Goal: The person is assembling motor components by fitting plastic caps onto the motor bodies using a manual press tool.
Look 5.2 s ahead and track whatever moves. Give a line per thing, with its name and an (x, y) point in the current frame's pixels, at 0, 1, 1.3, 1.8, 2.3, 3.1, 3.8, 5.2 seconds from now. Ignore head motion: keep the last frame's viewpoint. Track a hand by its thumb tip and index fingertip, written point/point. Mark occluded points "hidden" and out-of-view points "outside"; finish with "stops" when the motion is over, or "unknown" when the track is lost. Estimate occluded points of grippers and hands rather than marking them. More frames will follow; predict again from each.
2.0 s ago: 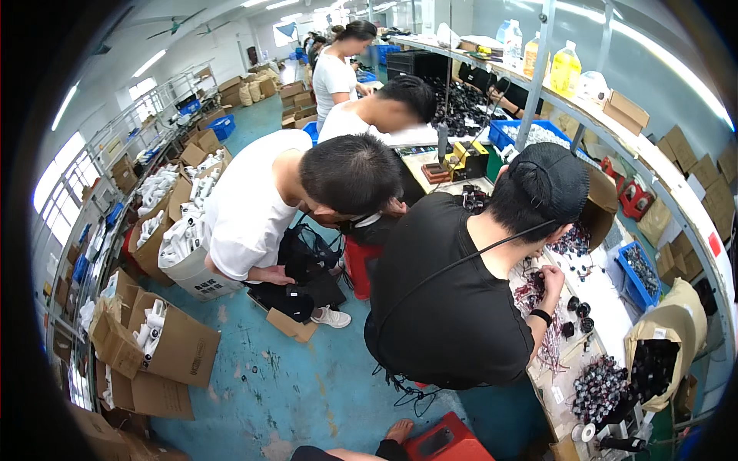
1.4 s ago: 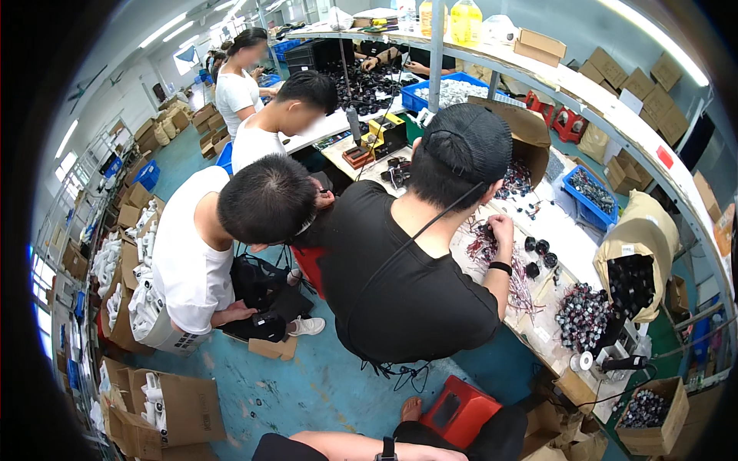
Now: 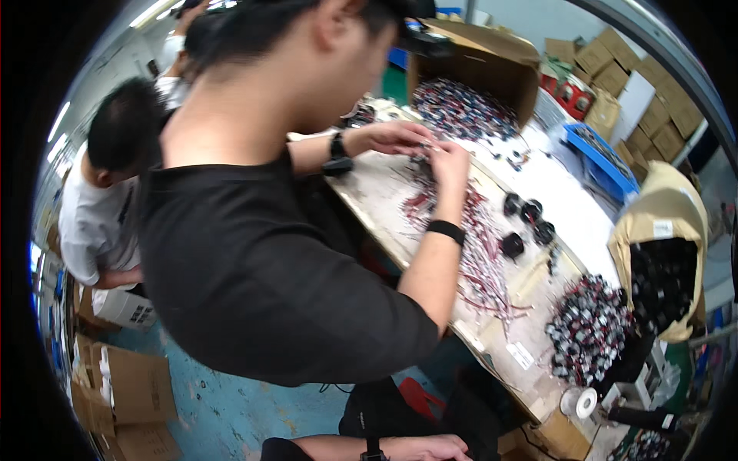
left hand: outside/(466, 460) outside outside outside outside outside outside outside
right hand: (470, 448)/(467, 450) outside outside outside outside outside outside outside

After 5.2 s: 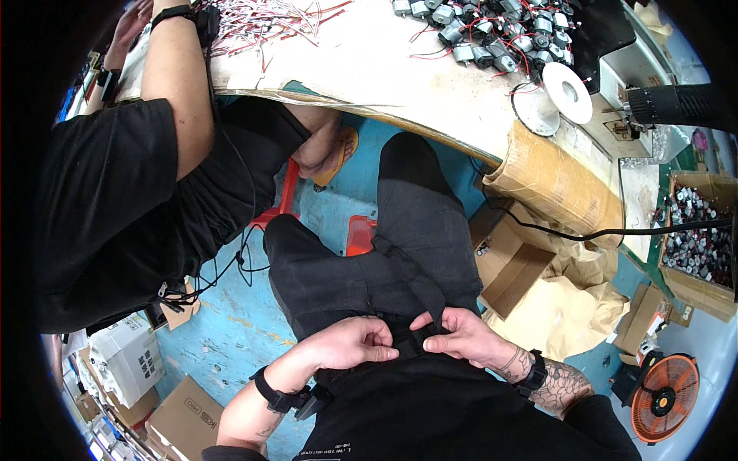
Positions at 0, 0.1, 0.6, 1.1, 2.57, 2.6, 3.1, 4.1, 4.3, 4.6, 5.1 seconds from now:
left hand: (397, 356)/(386, 350) (396, 356)/(387, 352) (409, 328)/(406, 334) (414, 321)/(409, 328) (429, 325)/(420, 331) (430, 325)/(420, 330) (419, 324)/(409, 329) (379, 340)/(380, 345) (382, 330)/(383, 336) (401, 328)/(400, 333) (400, 367)/(397, 372)
right hand: (424, 341)/(413, 327) (424, 349)/(413, 328) (419, 358)/(413, 339) (429, 324)/(423, 329) (505, 273)/(490, 287) (506, 273)/(491, 287) (485, 267)/(470, 286) (431, 302)/(421, 313) (448, 354)/(442, 337) (460, 367)/(463, 356) (503, 375)/(508, 385)

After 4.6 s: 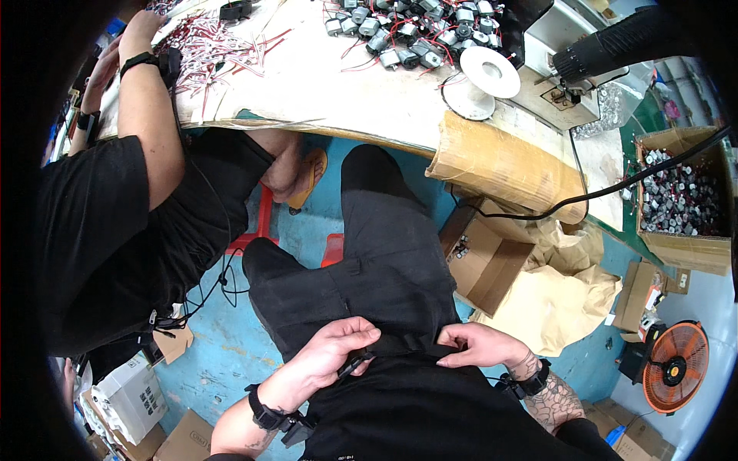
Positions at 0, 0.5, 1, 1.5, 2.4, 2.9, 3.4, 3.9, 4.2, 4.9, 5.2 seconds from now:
left hand: (373, 330)/(373, 336) (375, 368)/(374, 374) (358, 353)/(360, 357) (371, 359)/(374, 346) (380, 361)/(380, 357) (375, 357)/(372, 353) (383, 368)/(379, 360) (387, 364)/(379, 361) (375, 367)/(366, 367) (389, 362)/(379, 358) (380, 363)/(373, 362)
right hand: (442, 365)/(444, 353) (484, 366)/(492, 376) (421, 356)/(421, 365) (403, 359)/(393, 346) (400, 336)/(400, 356) (397, 341)/(406, 359) (395, 334)/(408, 356) (389, 338)/(406, 360) (390, 344)/(404, 364) (390, 341)/(402, 362) (384, 344)/(402, 367)

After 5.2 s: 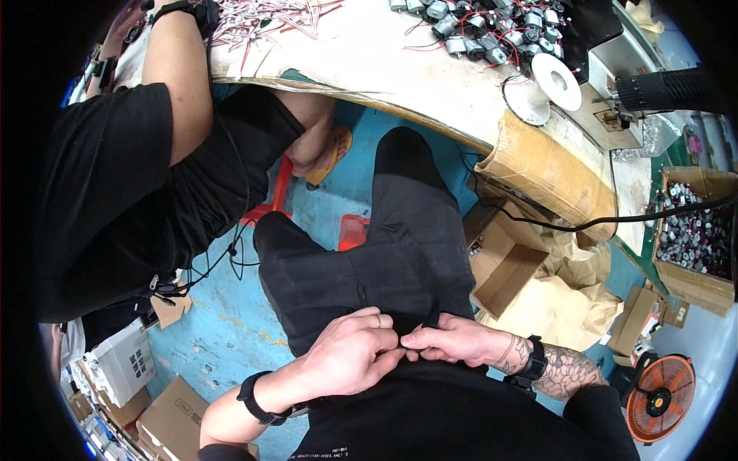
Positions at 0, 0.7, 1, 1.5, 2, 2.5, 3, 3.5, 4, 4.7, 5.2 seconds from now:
left hand: (397, 356)/(390, 354) (374, 367)/(357, 365) (374, 361)/(356, 358) (372, 378)/(356, 377) (444, 335)/(406, 332) (464, 316)/(442, 321) (486, 304)/(465, 308) (469, 336)/(447, 333) (432, 362)/(431, 350) (427, 360)/(424, 354) (426, 352)/(422, 348)
right hand: (402, 337)/(415, 362) (410, 367)/(422, 365) (398, 368)/(409, 356) (414, 384)/(423, 364) (409, 381)/(414, 355) (411, 380)/(408, 351) (417, 379)/(408, 333) (420, 383)/(408, 356) (416, 379)/(417, 359) (411, 379)/(420, 365) (411, 380)/(420, 365)

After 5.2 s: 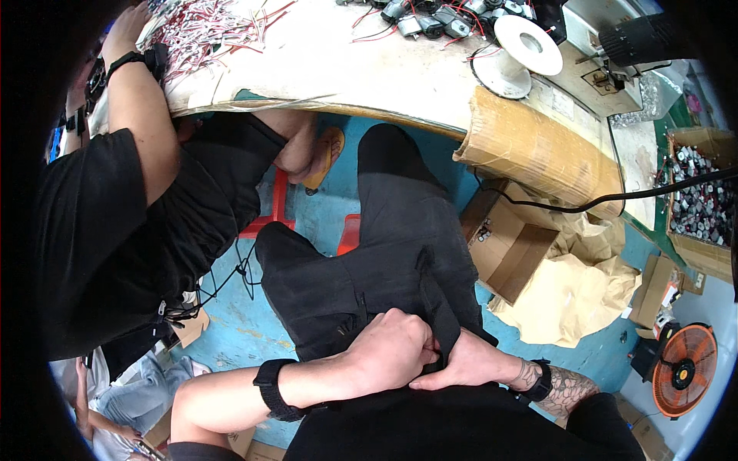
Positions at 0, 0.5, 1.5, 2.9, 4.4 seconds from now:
left hand: (429, 355)/(425, 350) (431, 353)/(424, 351) (436, 355)/(434, 343) (439, 360)/(432, 348) (439, 338)/(436, 327)
right hand: (416, 383)/(427, 365) (422, 386)/(408, 356) (446, 368)/(426, 329) (429, 356)/(422, 347) (434, 354)/(423, 331)

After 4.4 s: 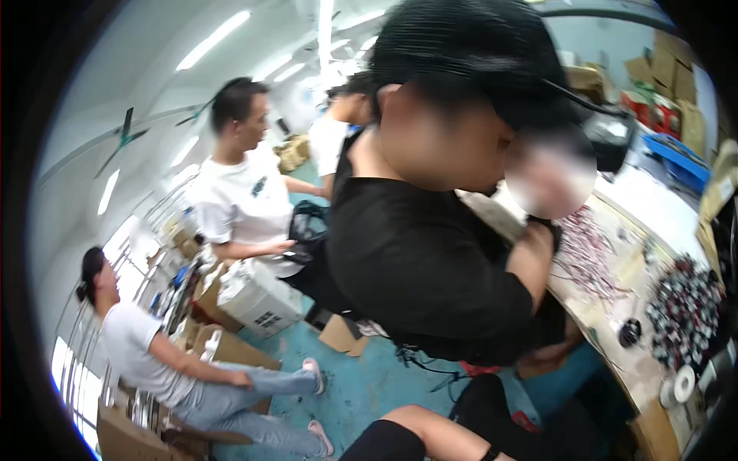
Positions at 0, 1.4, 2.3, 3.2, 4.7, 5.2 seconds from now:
left hand: outside outside outside outside (653, 434)/(642, 433) outside

